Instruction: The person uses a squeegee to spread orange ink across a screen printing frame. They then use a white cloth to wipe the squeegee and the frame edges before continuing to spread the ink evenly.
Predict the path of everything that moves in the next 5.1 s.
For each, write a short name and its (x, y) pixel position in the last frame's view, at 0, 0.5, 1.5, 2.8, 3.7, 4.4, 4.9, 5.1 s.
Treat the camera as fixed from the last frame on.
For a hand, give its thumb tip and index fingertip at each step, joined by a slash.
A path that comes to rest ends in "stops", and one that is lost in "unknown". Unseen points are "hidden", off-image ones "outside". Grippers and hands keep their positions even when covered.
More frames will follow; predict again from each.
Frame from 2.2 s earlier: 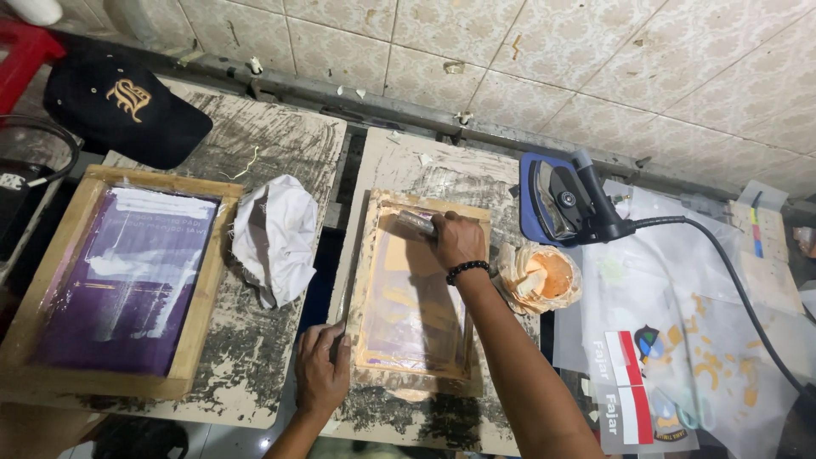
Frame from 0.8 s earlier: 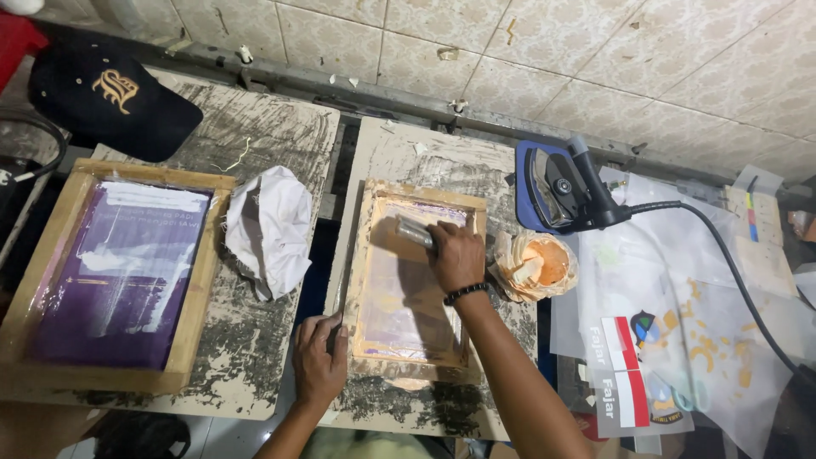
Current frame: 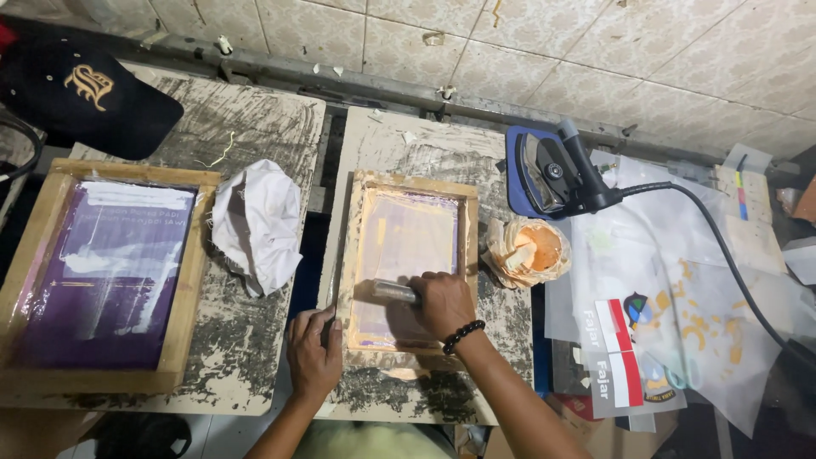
wooden squeegee with gray handle: (399, 293) (410, 246) (397, 289) (397, 273) (437, 274) (446, 292) stops
left hand: (336, 323)/(336, 311) (336, 321)/(336, 310) (337, 322)/(337, 312) (337, 322)/(337, 312) (332, 322)/(331, 312) (378, 360)/(408, 322) (363, 351)/(415, 314) (355, 328)/(416, 306)
right hand: (413, 292)/(413, 291) (413, 256)/(412, 238) (416, 285)/(415, 291) (409, 272)/(406, 270) (436, 268)/(472, 252) (452, 293)/(476, 281) (451, 293)/(476, 281) (451, 288)/(460, 277)

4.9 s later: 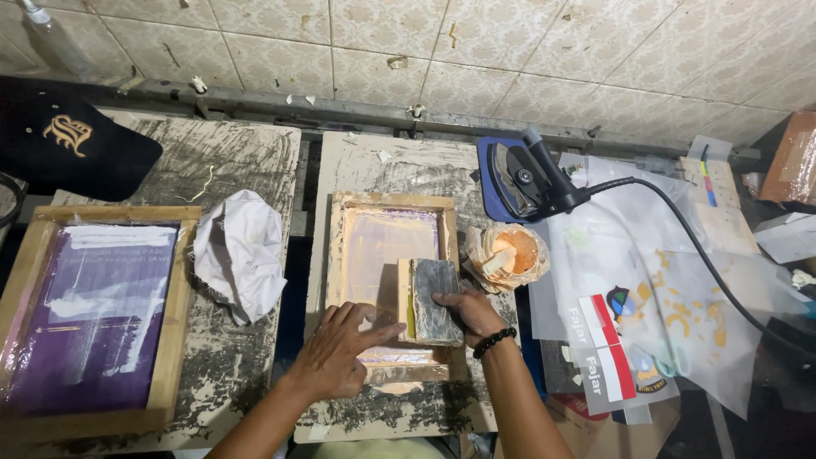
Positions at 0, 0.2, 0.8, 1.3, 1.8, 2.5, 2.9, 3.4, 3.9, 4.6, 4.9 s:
wooden squeegee with gray handle: (431, 302) (430, 299) (432, 295) (441, 307) (451, 321) (456, 328) (458, 331) (448, 331) (420, 315) (424, 311) (438, 302)
left hand: (354, 366)/(401, 324) (345, 344)/(403, 316) (357, 280)/(396, 265) (385, 265)/(409, 235) (393, 278)/(407, 236) (360, 272)/(383, 247) (373, 272)/(386, 247) (358, 278)/(378, 261) (348, 254)/(392, 261) (356, 258)/(390, 262) (371, 265)/(368, 240)
right hand: (435, 300)/(460, 287) (435, 296)/(443, 285) (438, 290)/(443, 286) (445, 305)/(447, 291) (459, 317)/(458, 302) (463, 326)/(462, 311) (465, 329)/(464, 315) (456, 330)/(455, 313) (425, 308)/(425, 303) (428, 305)/(441, 307) (450, 296)/(449, 297)

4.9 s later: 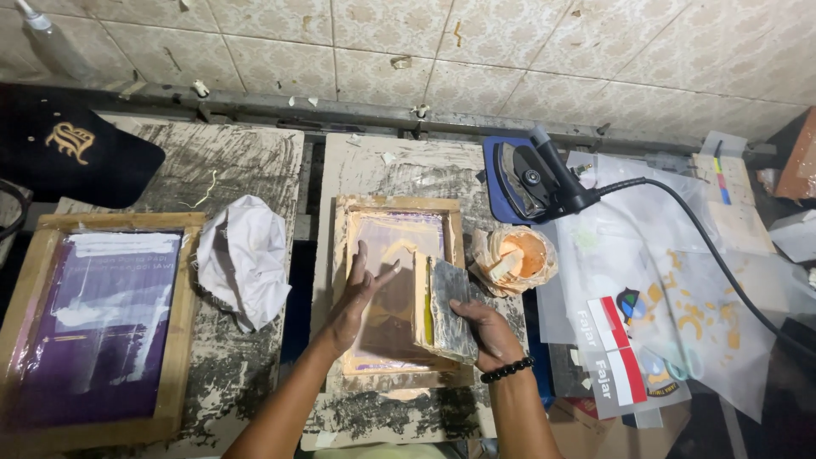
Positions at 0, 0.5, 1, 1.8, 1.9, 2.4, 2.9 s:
wooden squeegee with gray handle: (444, 307) (431, 321) (448, 311) (397, 324) (396, 325) (397, 338) (397, 323)
left hand: (376, 274)/(373, 247) (373, 291)/(402, 261) (347, 299)/(378, 277) (329, 317)/(317, 289) stops
right hand: (456, 302)/(455, 302) (439, 313)/(437, 313) (454, 304)/(461, 308) (416, 334)/(400, 310) (415, 334)/(398, 311) (410, 349)/(397, 322) (412, 329)/(395, 305)

